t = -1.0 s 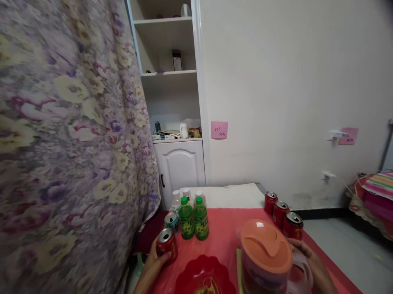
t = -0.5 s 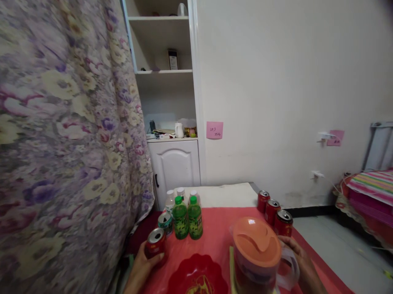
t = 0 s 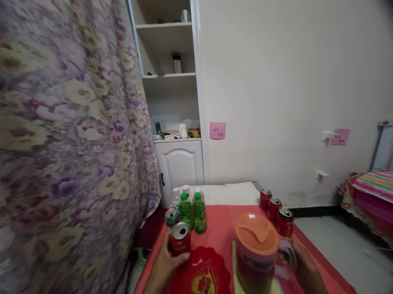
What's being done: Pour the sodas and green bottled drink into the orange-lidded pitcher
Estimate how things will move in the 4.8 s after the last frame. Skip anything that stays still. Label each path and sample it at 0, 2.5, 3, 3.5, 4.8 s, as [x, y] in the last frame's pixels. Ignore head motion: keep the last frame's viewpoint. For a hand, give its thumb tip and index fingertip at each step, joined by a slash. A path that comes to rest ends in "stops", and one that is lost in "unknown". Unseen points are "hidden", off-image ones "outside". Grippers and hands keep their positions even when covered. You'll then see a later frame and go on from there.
red soda can: [181, 241] [205, 268] stops
orange-lidded pitcher: [256, 253] hidden [244, 264] stops
left hand: [188, 251]/[179, 230] outside/[208, 253] outside/[207, 257] outside/[206, 258] outside/[206, 259]

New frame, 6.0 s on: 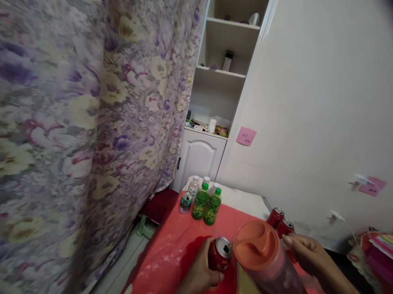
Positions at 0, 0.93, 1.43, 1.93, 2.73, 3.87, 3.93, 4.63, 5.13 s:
right hand: [283, 236]/[298, 256] [282, 236]/[297, 256] [282, 232]/[297, 252] [283, 231]/[298, 251] [281, 231]/[298, 251] [279, 232]/[296, 252] [279, 232]/[296, 252] [274, 234]/[291, 253] [275, 236]/[289, 257]

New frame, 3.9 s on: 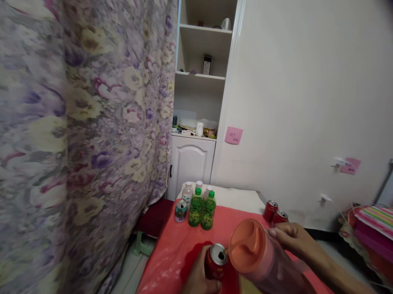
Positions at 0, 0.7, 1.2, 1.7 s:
orange-lidded pitcher: [261, 260] [259, 262] [255, 261] [251, 261]
right hand: [268, 228]/[286, 245] [265, 231]/[283, 246] [265, 233]/[281, 250] [267, 234]/[282, 253]

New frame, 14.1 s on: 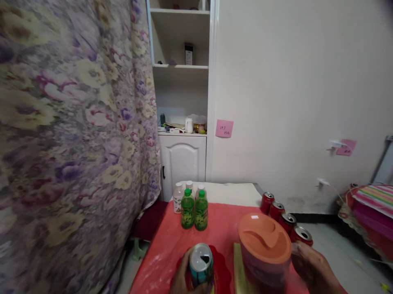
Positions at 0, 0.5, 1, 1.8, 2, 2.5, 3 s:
teal soda can: [201, 265] [196, 270] [200, 268] [201, 273] stops
orange-lidded pitcher: [265, 255] [256, 260] [254, 261] [245, 270] stops
left hand: [207, 283]/[198, 249] [190, 275]/[192, 247] [205, 283]/[199, 248] outside/[201, 253] outside/[202, 253] outside/[202, 254] outside/[203, 255]

